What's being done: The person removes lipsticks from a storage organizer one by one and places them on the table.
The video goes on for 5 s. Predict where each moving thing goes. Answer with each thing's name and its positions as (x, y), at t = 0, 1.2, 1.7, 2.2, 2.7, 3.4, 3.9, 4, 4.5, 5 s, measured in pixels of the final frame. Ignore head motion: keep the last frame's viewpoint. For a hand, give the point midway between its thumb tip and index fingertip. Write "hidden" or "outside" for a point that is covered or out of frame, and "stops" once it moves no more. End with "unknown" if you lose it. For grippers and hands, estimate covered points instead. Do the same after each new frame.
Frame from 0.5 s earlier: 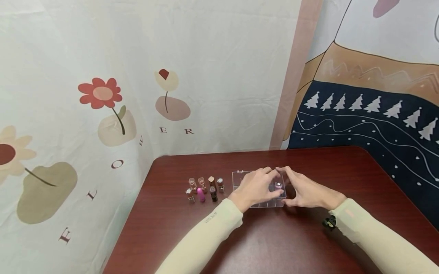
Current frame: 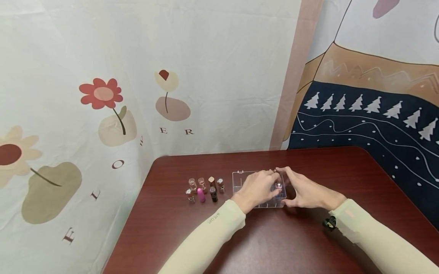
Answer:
blue lipstick with clear cap: (279, 187) (279, 185) (275, 179) (262, 175) (241, 173) (225, 179) (224, 187) (224, 188) (223, 194) (223, 195)
left hand: (274, 186) (273, 182) (269, 175) (256, 171) (233, 168) (218, 175) (217, 184) (218, 186) (216, 191) (217, 191)

